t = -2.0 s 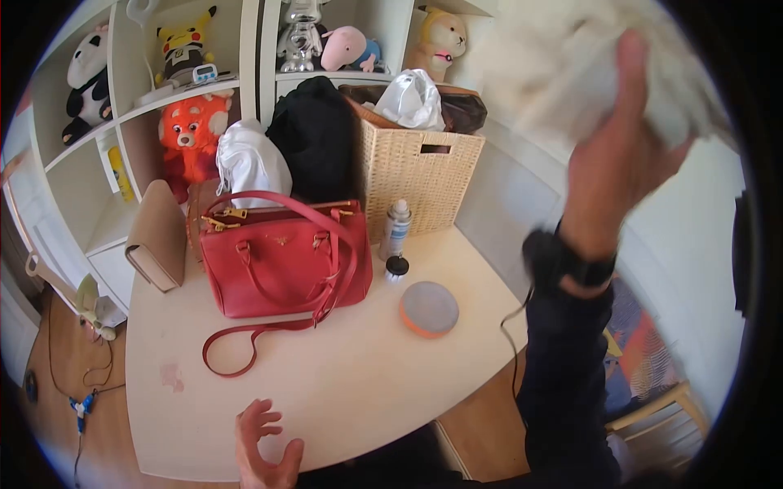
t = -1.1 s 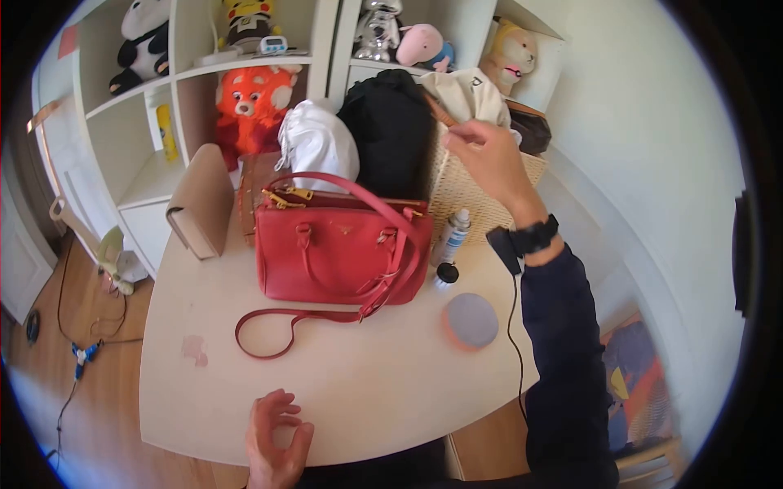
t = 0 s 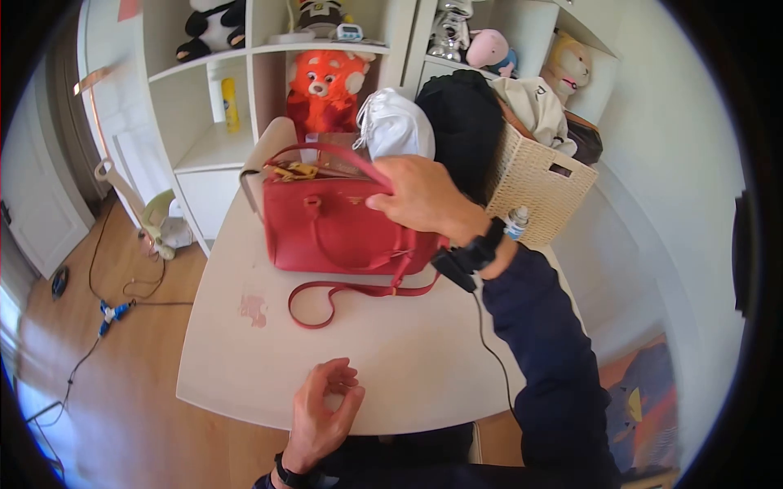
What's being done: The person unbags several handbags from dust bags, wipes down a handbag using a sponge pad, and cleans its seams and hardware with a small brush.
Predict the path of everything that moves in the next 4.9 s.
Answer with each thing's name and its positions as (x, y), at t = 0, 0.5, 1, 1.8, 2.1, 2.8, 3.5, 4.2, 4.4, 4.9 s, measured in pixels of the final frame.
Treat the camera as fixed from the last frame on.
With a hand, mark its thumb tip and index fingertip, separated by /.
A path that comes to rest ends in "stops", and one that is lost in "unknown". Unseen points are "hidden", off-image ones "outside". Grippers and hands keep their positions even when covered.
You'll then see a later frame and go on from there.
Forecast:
white satin drawstring dust bag: (398, 126) (398, 126) (392, 129) (501, 162) (390, 337) (391, 341) (398, 348) stops
left hand: (359, 391)/(347, 362) (355, 393)/(344, 365) (355, 393)/(343, 368) (354, 390)/(343, 367) (358, 394)/(329, 357) (353, 374)/(349, 366) (363, 404)/(352, 395) (389, 396)/(405, 375) (383, 399)/(398, 379) (383, 401)/(387, 376)
right hand: (375, 199)/(388, 180) (365, 202)/(383, 186) (390, 150)/(414, 147) (567, 213)/(563, 175) (441, 356)/(439, 321) (455, 408)/(470, 382) (409, 405)/(398, 387) (453, 389)/(429, 375) (453, 392)/(435, 373) (443, 395)/(436, 376)

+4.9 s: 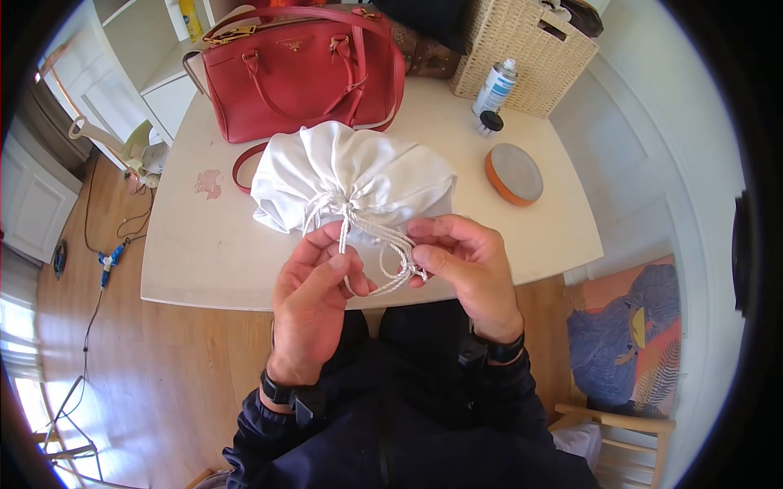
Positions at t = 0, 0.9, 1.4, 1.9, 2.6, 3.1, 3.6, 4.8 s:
white satin drawstring dust bag: (352, 178) (351, 183) (348, 185) (370, 174) (383, 184) (378, 181) (371, 179) (368, 177)
left hand: (335, 256)/(344, 226) (346, 263)/(363, 240) (329, 228)/(326, 197) (321, 174)/(309, 117) (343, 182)/(358, 154) (312, 171)/(330, 148) (320, 171)/(336, 148) (326, 168)/(336, 144)
right hand: (417, 250)/(407, 227) (420, 305)/(381, 260) (479, 216)/(445, 177) (493, 195)/(465, 154) (506, 207)/(483, 169) (668, 235)/(678, 216) (677, 334)/(676, 345) (420, 229)/(417, 225)

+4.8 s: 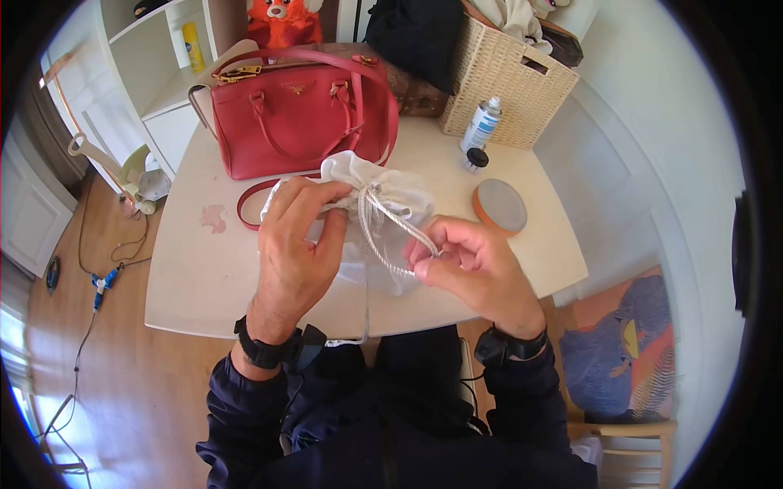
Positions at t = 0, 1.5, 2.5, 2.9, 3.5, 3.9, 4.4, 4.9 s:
white satin drawstring dust bag: (369, 220) (372, 221) (373, 221) (358, 222) (359, 222) (358, 220) (357, 209) (352, 216)
left hand: (332, 211)/(341, 190) (315, 205)/(324, 186) (318, 206)/(325, 188) (330, 219)/(340, 198) (331, 214)/(340, 197) (316, 202)/(322, 186) (235, 189)/(238, 171) (191, 211)/(180, 180)
right hand: (417, 265)/(414, 262) (457, 289)/(458, 287) (406, 373)/(419, 358) (381, 208)/(387, 191) (377, 200)/(373, 184) (399, 194)/(397, 184) (475, 189)/(474, 177) (469, 179)/(462, 164)

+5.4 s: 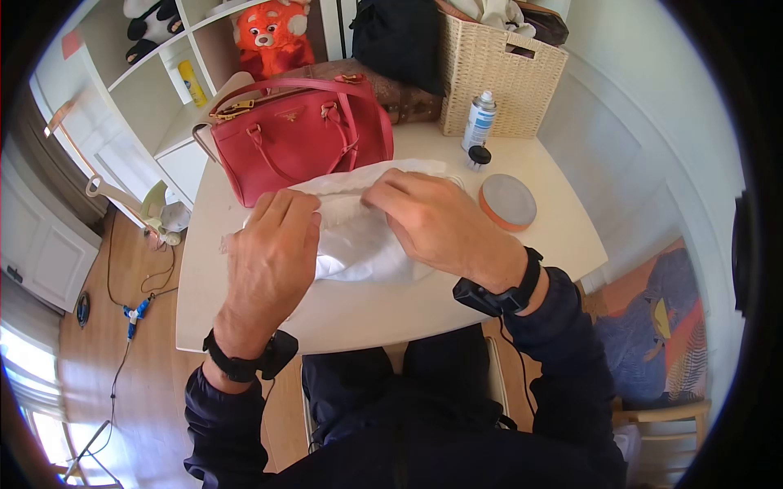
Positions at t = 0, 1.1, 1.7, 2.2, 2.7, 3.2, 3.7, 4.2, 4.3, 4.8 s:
white satin drawstring dust bag: (355, 226) (352, 266) (355, 273) (349, 262) (342, 260) (341, 260) (342, 258) (332, 260) (327, 261) (334, 261)
gold clutch with chain strap: hidden (353, 226) (351, 227) (415, 92) (457, 99) (422, 129) (422, 138) (415, 137) stops
left hand: (312, 217)/(315, 208) (280, 282)/(273, 213) (307, 278)/(294, 241) (295, 286)/(287, 258) (289, 287)/(275, 263) (287, 287)/(275, 265) (287, 287)/(275, 266) (286, 287)/(275, 267) (282, 288)/(275, 269) (268, 296)/(278, 283)
right hand: (388, 215)/(379, 206) (437, 249)/(422, 189) (399, 243)/(403, 206) (511, 139)/(508, 118) (499, 121)/(509, 118) (443, 145)/(462, 148) (441, 139)/(460, 140) (373, 248)/(365, 240) (370, 247)/(361, 239) (407, 251)/(380, 223)

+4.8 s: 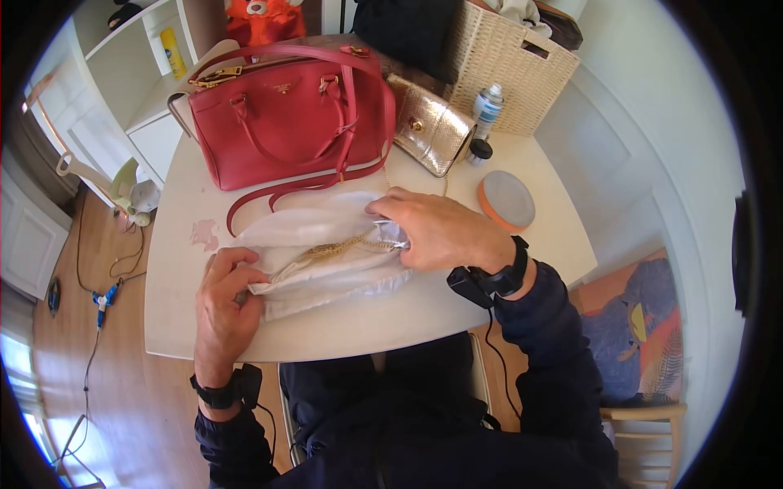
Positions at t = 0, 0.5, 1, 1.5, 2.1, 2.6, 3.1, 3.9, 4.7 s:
white satin drawstring dust bag: (324, 257) (330, 254) (332, 239) (312, 242) (317, 216) (302, 234) stops
left hand: (248, 295)/(260, 281) (249, 292)/(255, 280) (228, 285)/(235, 271) (217, 278)/(219, 266) (209, 276)/(210, 264) (201, 275)/(202, 264) (205, 274)/(205, 265) stops
right hand: (405, 248)/(376, 215) (422, 218)/(403, 201) (435, 200)/(421, 186) (416, 236)/(416, 219) (446, 128)/(447, 143) (445, 98)/(446, 106) (420, 59)/(421, 69) (419, 51)/(423, 62) (405, 120)/(404, 96)

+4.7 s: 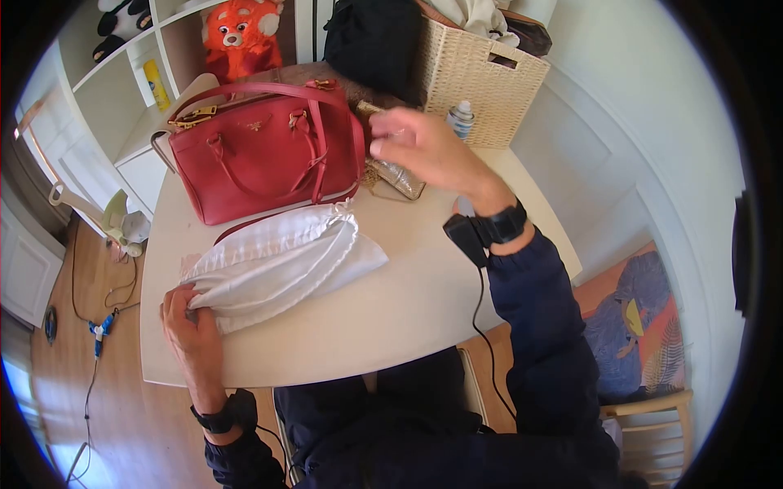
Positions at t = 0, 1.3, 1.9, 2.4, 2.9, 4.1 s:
white satin drawstring dust bag: (285, 264) (346, 232) outside (476, 9) (484, 21) (492, 23)
left hand: (196, 305)/(196, 296) (262, 333)/(243, 300) (249, 317)/(256, 304) (255, 321)/(261, 310) (252, 323)/(258, 312) (272, 331)/(262, 316)
right hand: (371, 149)/(371, 124) (335, 263)/(341, 209) outside (474, 37)/(490, 37) (465, 36)/(465, 38) (372, 29)/(394, 14)

